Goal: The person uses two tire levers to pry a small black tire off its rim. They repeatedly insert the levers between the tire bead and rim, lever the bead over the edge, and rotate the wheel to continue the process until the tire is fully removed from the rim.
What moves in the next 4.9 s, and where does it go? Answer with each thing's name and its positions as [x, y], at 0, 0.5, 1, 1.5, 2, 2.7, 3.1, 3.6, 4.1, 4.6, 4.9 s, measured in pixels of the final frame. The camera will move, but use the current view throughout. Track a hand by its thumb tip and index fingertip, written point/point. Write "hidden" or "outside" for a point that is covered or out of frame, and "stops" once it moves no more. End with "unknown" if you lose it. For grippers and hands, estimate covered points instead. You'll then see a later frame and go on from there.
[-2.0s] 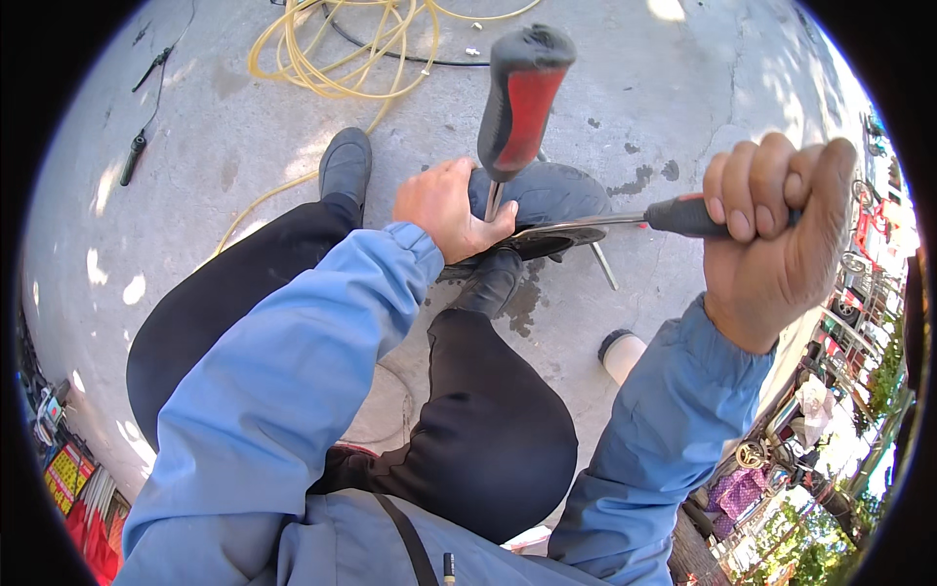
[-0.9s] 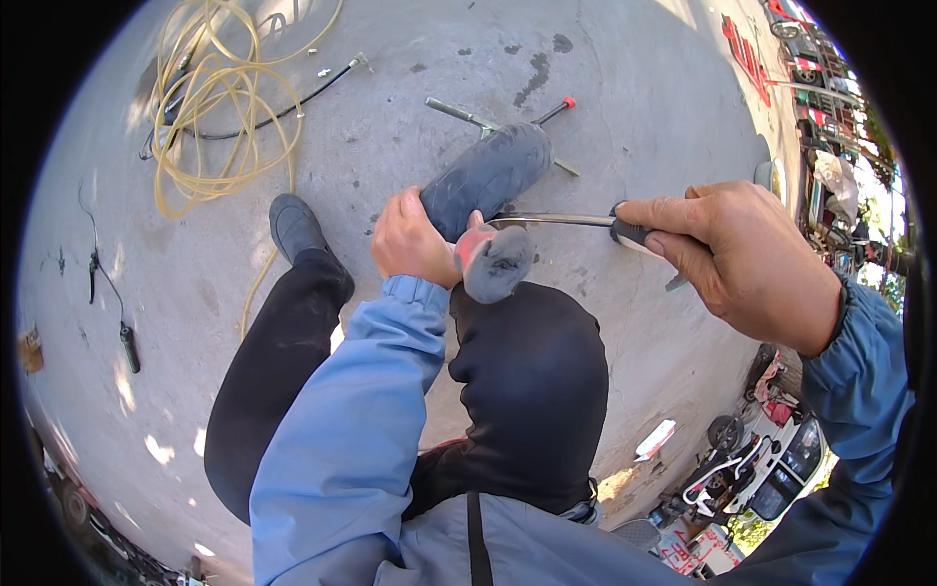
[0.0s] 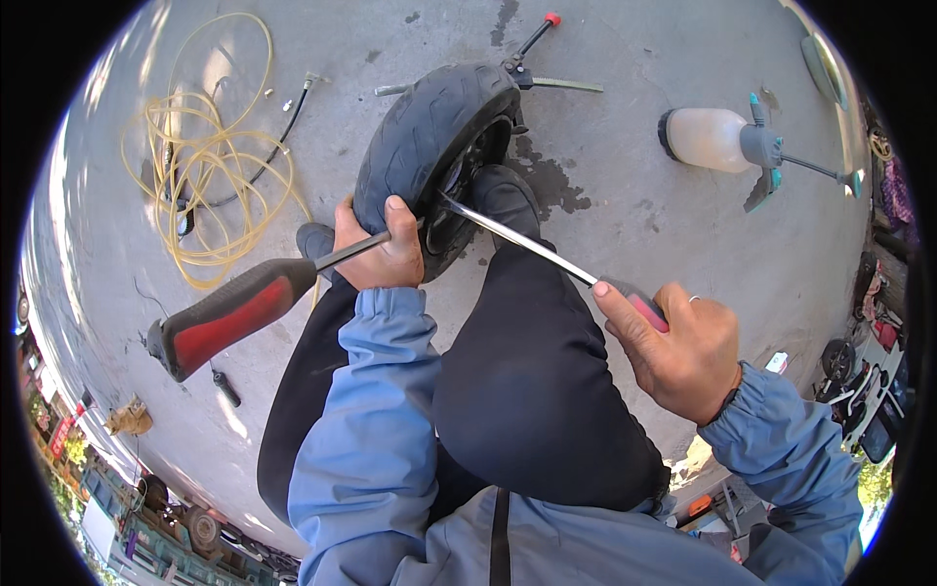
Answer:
small black tire on rim: [436, 158] [432, 157] [439, 159] [437, 157] [431, 158] [450, 146] [464, 136] [467, 165] [458, 163] stops
tire lever with red and black handle: [286, 281] [252, 282] [278, 261] [267, 252] [270, 272] [327, 130] [344, 189] [273, 240] [258, 230] [286, 210] [283, 218]
tire lever with red and black handle: [578, 274] [567, 275] [604, 225] [612, 266] stops
white pump spray bottle: [728, 142] [728, 142] [728, 142] [728, 142] [735, 140] hidden [554, 385] [538, 364] [529, 372] [605, 322] [692, 232]
left hand: [393, 194]/[357, 191] [372, 197]/[345, 191] [388, 192]/[353, 188] [376, 189]/[340, 186] [367, 199]/[338, 193] [396, 157]/[369, 163] [428, 176]/[387, 196] [420, 187]/[376, 183] [411, 185]/[360, 181] stops
right hand: [635, 319]/[597, 286] [616, 315]/[582, 288] [680, 284]/[657, 217] [641, 309]/[643, 287] [749, 173]/[762, 172] [874, 323]/[855, 330] [556, 369]/[540, 374] [503, 390]/[501, 388] [485, 402]/[495, 394] [557, 320]/[563, 311] [651, 218]/[641, 224]

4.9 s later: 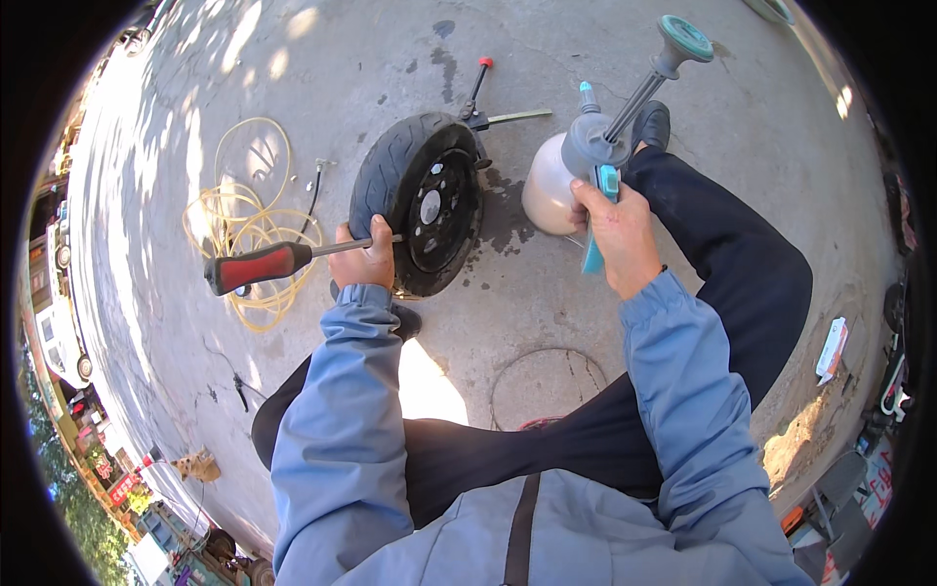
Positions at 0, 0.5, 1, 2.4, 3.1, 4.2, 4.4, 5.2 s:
small black tire on rim: [417, 202] [415, 201] [416, 199] [413, 226] [399, 200] [279, 145] [249, 145] [356, 187]
tire lever with red and black handle: [300, 255] [303, 268] [325, 247] [336, 212] [345, 194] [487, 11] [532, 14] [574, 231]
white pump spray bottle: [578, 168] [578, 141] [574, 149] stops
metal wheel stand with red knob: [477, 120] [477, 120] [477, 120] [395, 145] [374, 142] [397, 187] [351, 225] [369, 152]
left hand: [380, 217]/[352, 225] [382, 222]/[351, 227] [391, 214]/[362, 227] [447, 287]/[394, 264] [421, 274]/[375, 262] [253, 231]/[210, 173] [214, 215]/[190, 123] [459, 183]/[461, 155]
right hand: [574, 185]/[574, 196] [581, 162]/[585, 166] [539, 238]/[567, 223] [291, 212]/[330, 225] [307, 165]/[344, 188] unknown

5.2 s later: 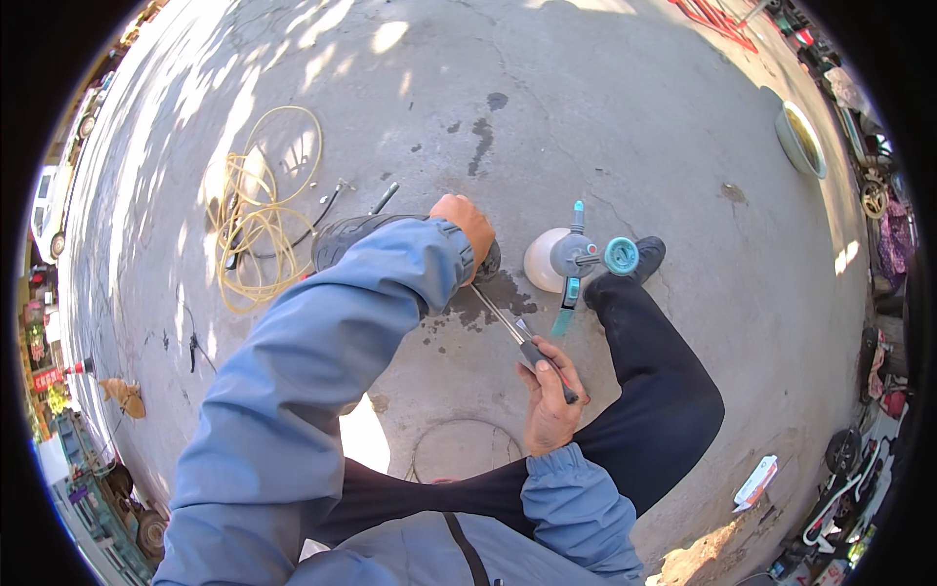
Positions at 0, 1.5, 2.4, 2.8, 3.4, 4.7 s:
small black tire on rim: [359, 239] [441, 252] [420, 236] [414, 227] [423, 228] [429, 228]
tire lever with red and black handle: [523, 341] [520, 310] [516, 324] [516, 323] [519, 291] [449, 291]
metal wheel stand with red knob: [381, 202] [306, 275] stops
left hand: [444, 265]/[455, 240] [186, 368]/[166, 336] [352, 234]/[324, 212] [393, 227]/[380, 178] [408, 225]/[401, 182] [415, 221]/[404, 178]
right hand: [541, 362]/[539, 344] [516, 308]/[514, 297] [520, 331]/[520, 322] [532, 337]/[535, 323] [548, 285]/[540, 279] [464, 343]/[469, 309]

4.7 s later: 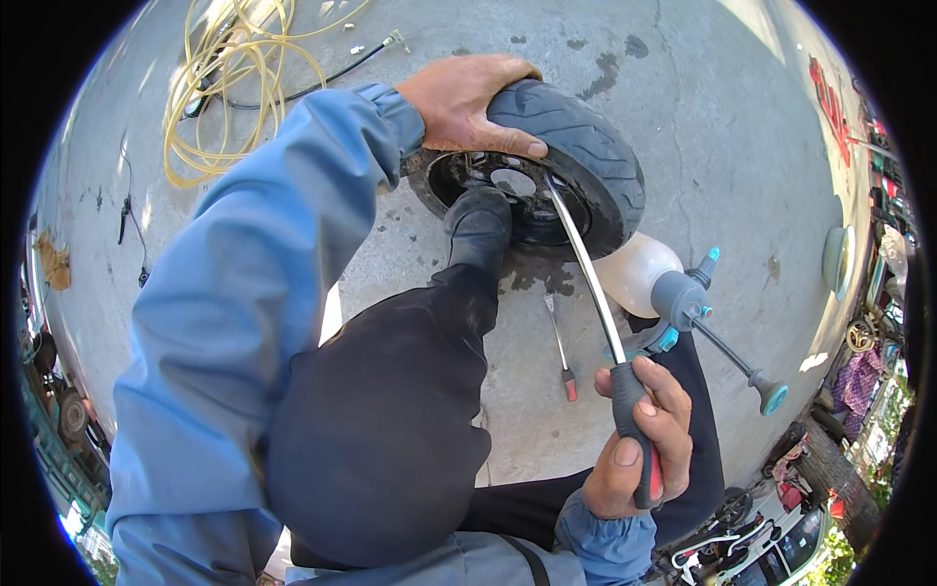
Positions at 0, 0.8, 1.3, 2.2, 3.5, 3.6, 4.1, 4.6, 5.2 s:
small black tire on rim: [534, 168] [536, 170] [526, 166] [543, 169] [546, 164] [547, 162] [558, 165] [554, 164] [572, 194]
tire lever with red and black handle: [612, 344] [607, 336] [593, 334] [636, 279] [615, 22] [614, 20] outside [556, 21] [568, 65]
left hand: [536, 157]/[532, 81] [518, 161]/[538, 97] [504, 156]/[514, 84] [512, 147]/[513, 94] [519, 137]/[509, 102] [518, 138]/[509, 101] [624, 103]/[586, 91] [573, 107]/[561, 100] [571, 153]/[555, 131]
right hand: [618, 443]/[644, 400] [620, 425]/[639, 383] [609, 427]/[619, 376] [657, 365]/[668, 304] unknown

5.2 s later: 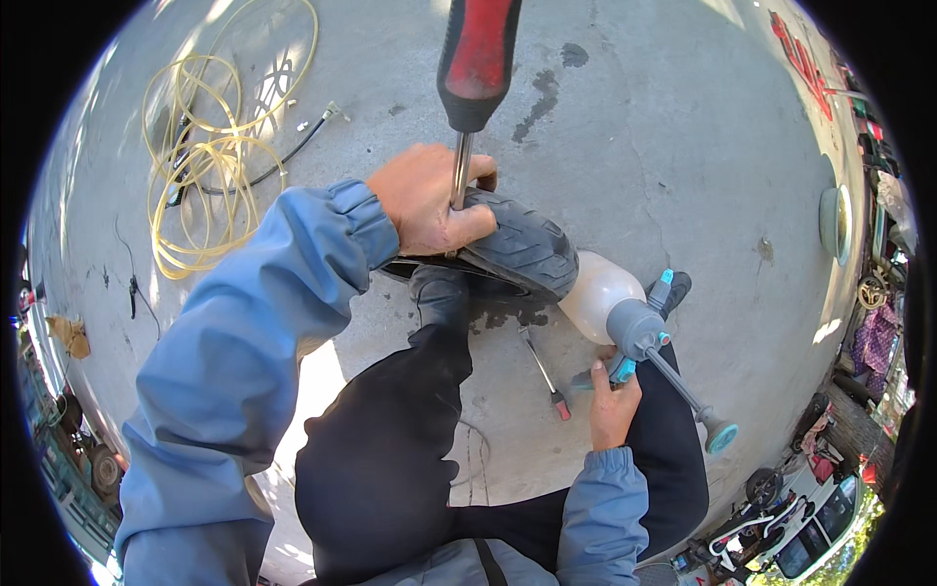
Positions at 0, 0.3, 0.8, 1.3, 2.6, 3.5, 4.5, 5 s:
small black tire on rim: [501, 249] [508, 264] [521, 288] [525, 290] [540, 274] [507, 266] [501, 233] [504, 240]
tire lever with red and black handle: [467, 125] [492, 138] [581, 164] [596, 172] [571, 140] [528, 175] [520, 97] [533, 112]
white pump spray bottle: [615, 311] [606, 389] [501, 422] [498, 398] [658, 265] [607, 250] stops
left hand: [480, 221]/[472, 193] [483, 224]/[479, 197] [520, 247]/[494, 225] [523, 253]/[497, 229] [551, 224]/[531, 205] [520, 238]/[500, 198] [496, 228]/[450, 199] [499, 246]/[455, 200]
right hand: [598, 362]/[604, 356] [621, 445]/[606, 426] [550, 455]/[516, 461] [539, 438]/[507, 441] [654, 297]/[654, 300] outside outside outside

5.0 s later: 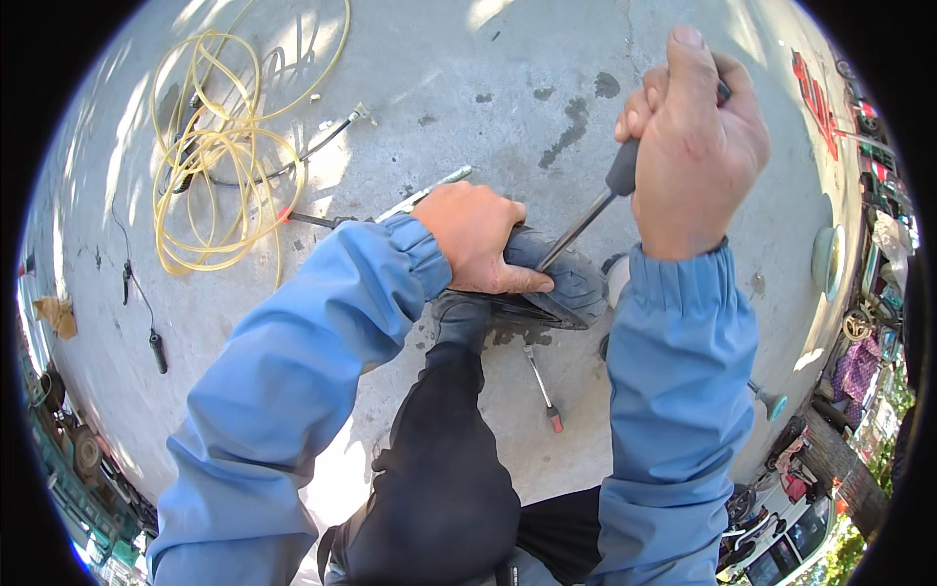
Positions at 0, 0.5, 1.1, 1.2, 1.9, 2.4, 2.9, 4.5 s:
small black tire on rim: [542, 281] [521, 278] [527, 274] [521, 269] [526, 260] [526, 263] [531, 259] [521, 255]
tire lever with red and black handle: [615, 190] [601, 391] [628, 393] [656, 327] [659, 362] [609, 383] [628, 186] [577, 396]
left hand: [539, 288]/[495, 232] [503, 295]/[511, 220] [491, 271]/[507, 200] [493, 264]/[506, 196] [494, 258]/[507, 191] [496, 264]/[506, 195] [501, 254]/[507, 188] [492, 236]/[505, 174]
right hand: [677, 29]/[672, 52] [785, 427]/[727, 429] [786, 437]/[753, 434] [814, 345]/[787, 344] [832, 484]/[769, 459] [737, 516]/[695, 487] [740, 67]/[735, 128] [572, 506]/[573, 475]

